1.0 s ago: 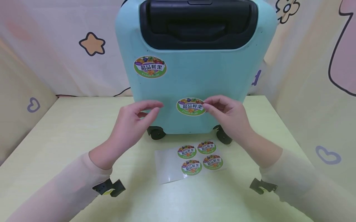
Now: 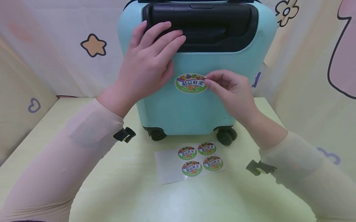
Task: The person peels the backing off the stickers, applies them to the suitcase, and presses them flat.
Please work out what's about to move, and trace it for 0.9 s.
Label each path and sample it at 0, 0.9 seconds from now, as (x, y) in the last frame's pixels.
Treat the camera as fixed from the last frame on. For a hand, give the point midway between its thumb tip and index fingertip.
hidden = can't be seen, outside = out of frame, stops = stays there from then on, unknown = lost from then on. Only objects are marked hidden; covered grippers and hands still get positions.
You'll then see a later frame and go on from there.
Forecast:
oval fruit sticker: (191, 83) (190, 73)
left hand: (180, 50) (183, 63)
right hand: (205, 83) (203, 74)

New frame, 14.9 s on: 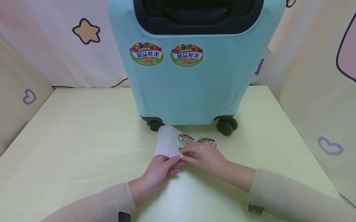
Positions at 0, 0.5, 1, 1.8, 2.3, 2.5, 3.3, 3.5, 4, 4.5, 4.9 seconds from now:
oval fruit sticker: (188, 154) (188, 152) (188, 153) (191, 147) (197, 140) (198, 139) (188, 149) (186, 146) (185, 143) (186, 141) (190, 132)
left hand: (183, 154) (182, 152) (182, 156) (182, 160) (181, 160) (183, 162) (184, 148) (183, 146) (180, 145) (179, 144) (177, 140)
right hand: (183, 153) (184, 153) (186, 153) (194, 142) (202, 134) (203, 133) (189, 149) (189, 150) (196, 143) (197, 140) (201, 133)

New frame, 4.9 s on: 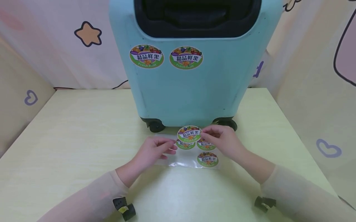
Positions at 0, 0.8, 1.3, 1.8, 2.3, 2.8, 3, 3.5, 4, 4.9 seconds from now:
oval fruit sticker: (190, 134) (208, 106) (216, 92) (220, 75) (225, 65) (225, 61) stops
left hand: (177, 141) (182, 124) (184, 111) (188, 94) (196, 65) (206, 46) stops
right hand: (201, 134) (221, 109) (228, 95) (233, 81) (237, 71) (237, 68) (236, 67) (236, 68) (235, 68) (209, 88)

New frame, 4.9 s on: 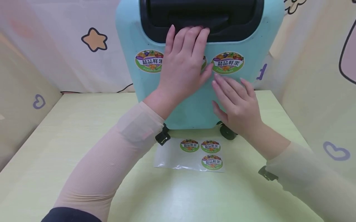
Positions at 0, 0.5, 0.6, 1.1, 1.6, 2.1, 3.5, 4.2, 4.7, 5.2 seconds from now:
right hand: (213, 92) (206, 89) (208, 89) (211, 89) (216, 88) (221, 86) (222, 84) (206, 85) (208, 86) (216, 82)

